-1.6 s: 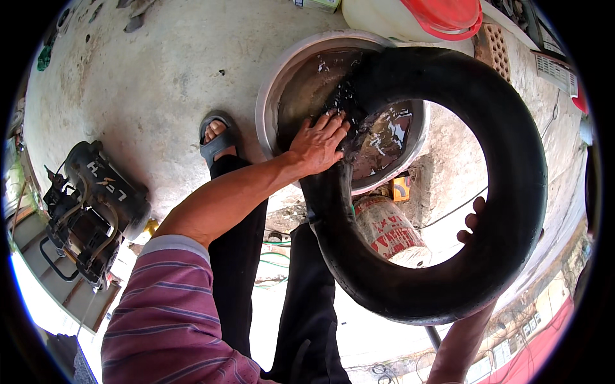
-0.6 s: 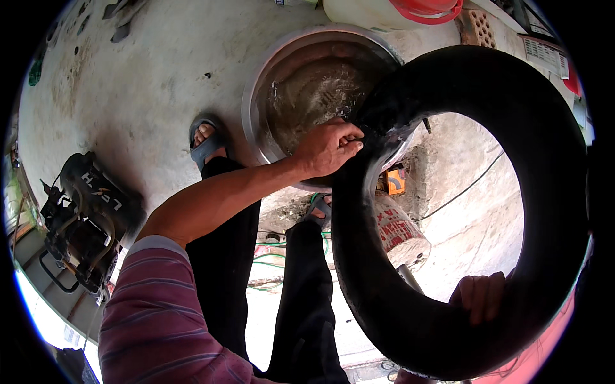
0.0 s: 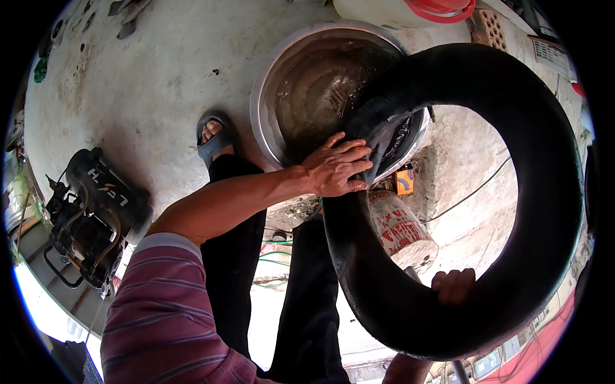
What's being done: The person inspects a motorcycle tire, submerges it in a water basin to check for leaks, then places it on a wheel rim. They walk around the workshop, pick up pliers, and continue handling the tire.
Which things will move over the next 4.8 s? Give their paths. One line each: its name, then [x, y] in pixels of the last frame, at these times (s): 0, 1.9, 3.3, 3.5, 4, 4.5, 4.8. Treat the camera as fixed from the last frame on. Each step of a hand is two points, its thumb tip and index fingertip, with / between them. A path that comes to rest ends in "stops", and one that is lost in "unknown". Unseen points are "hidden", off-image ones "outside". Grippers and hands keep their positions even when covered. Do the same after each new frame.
black rubber inner tube: [550, 197] [525, 185] [531, 172] [528, 174] [531, 189] stops
left hand: [363, 186]/[369, 163] [361, 117]/[370, 92] [346, 156]/[348, 128] [346, 157]/[349, 128] [347, 151]/[347, 126] [358, 123]/[337, 80] [356, 106]/[335, 72]
right hand: [488, 295]/[465, 300] [473, 291]/[447, 287] [525, 221]/[508, 176] [522, 229]/[506, 183] [519, 225]/[489, 229] [507, 250]/[485, 255] [505, 248]/[482, 257]

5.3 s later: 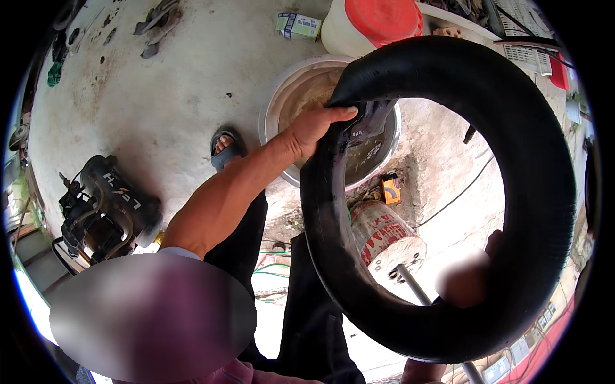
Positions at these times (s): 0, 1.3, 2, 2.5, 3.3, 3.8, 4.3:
black rubber inner tube: [538, 197] hidden hidden hidden hidden hidden outside

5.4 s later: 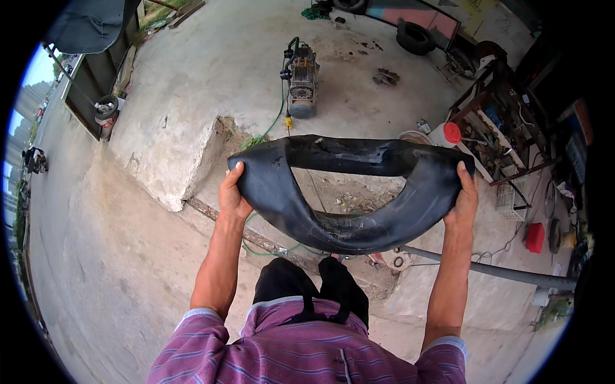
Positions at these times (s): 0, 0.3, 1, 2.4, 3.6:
black rubber inner tube: [351, 228] [292, 260] [366, 306] [304, 257] [198, 283]
left hand: [239, 162]/[254, 155] [202, 206]/[210, 190] [315, 262]/[345, 268] [346, 296]/[347, 269] [196, 277]/[192, 274]
right hand: [460, 163]/[459, 154] [427, 208]/[433, 188] [398, 345]/[409, 330] [395, 308]/[404, 292] outside

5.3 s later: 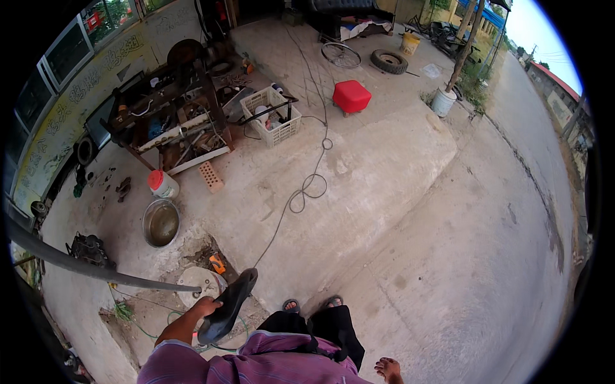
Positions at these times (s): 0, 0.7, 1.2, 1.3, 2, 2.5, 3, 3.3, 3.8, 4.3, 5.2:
black rubber inner tube: [229, 305] [296, 233] [336, 149] [343, 123] [383, 76] [387, 67] [394, 38] [397, 37] [394, 45] [395, 26] [401, 62]
left hand: [230, 304]/[223, 305] [283, 227]/[272, 235] [330, 139]/[320, 147] [341, 114]/[333, 121] [374, 65]/[370, 70] [377, 57]/[372, 60] [391, 35]/[388, 37] [393, 32]/[391, 34] [389, 41]/[386, 43] [396, 25]/[394, 27] [413, 63]/[407, 65]
right hand: [385, 366]/[385, 364] [460, 211]/[459, 212] [460, 192]/[460, 192] [465, 188]/[464, 187] [473, 113]/[472, 114] [464, 106]/[463, 107] [463, 84]/[462, 84] [459, 62]/[460, 62] [447, 55]/[448, 56] [433, 48]/[433, 51] [432, 71]/[433, 73]

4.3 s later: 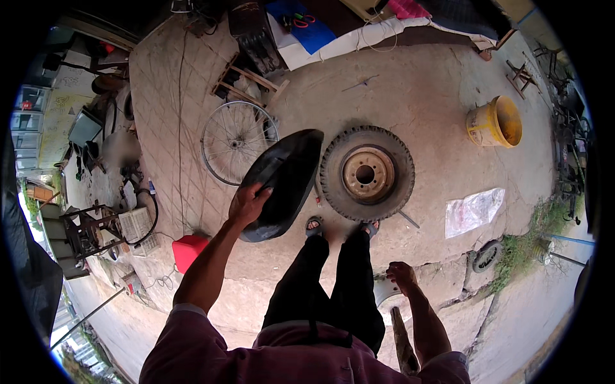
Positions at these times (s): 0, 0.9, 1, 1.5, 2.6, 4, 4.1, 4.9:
black rubber inner tube: [281, 184] [336, 191] [335, 189] [369, 194] [244, 229] hidden hidden hidden
treaded tire on rusty rim: [366, 174] [366, 174] [366, 174] [370, 170] [271, 239] hidden hidden hidden
metal tire lever: [409, 220] [409, 220] [409, 220] hidden [405, 287] [184, 100] [178, 98] [182, 61]
left hand: [272, 190]/[266, 192] [364, 208]/[359, 194] [364, 207]/[360, 193] [371, 202]/[351, 200] [270, 263]/[271, 272] unknown
right hand: [390, 269]/[388, 267] [398, 242]/[397, 243] [400, 233]/[400, 234] [402, 222]/[408, 214] [431, 313]/[429, 314] [197, 87]/[201, 82] [192, 85]/[196, 82] [185, 60]/[198, 52]

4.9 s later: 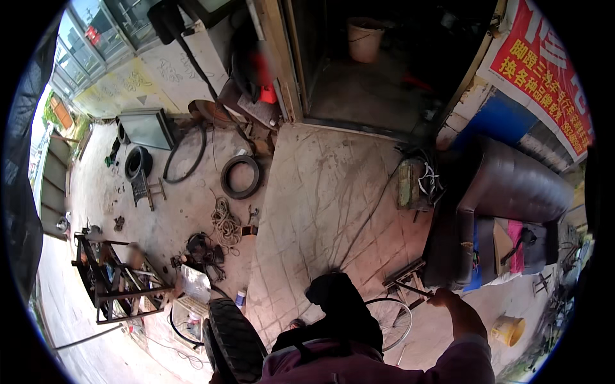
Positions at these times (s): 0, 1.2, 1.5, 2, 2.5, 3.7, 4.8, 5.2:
black rubber inner tube: hidden hidden hidden hidden [388, 37] [387, 42] [414, 6] hidden
metal tire lever: [413, 289] [452, 220] [445, 206] [435, 126] [415, 64] hidden hidden hidden
right hand: [424, 301]/[434, 298] [467, 250]/[472, 262] [454, 244]/[450, 249] [443, 131]/[441, 138] [412, 57]/[407, 55] [442, 72]/[439, 72] [406, 65]/[402, 72] [347, 52]/[335, 51]

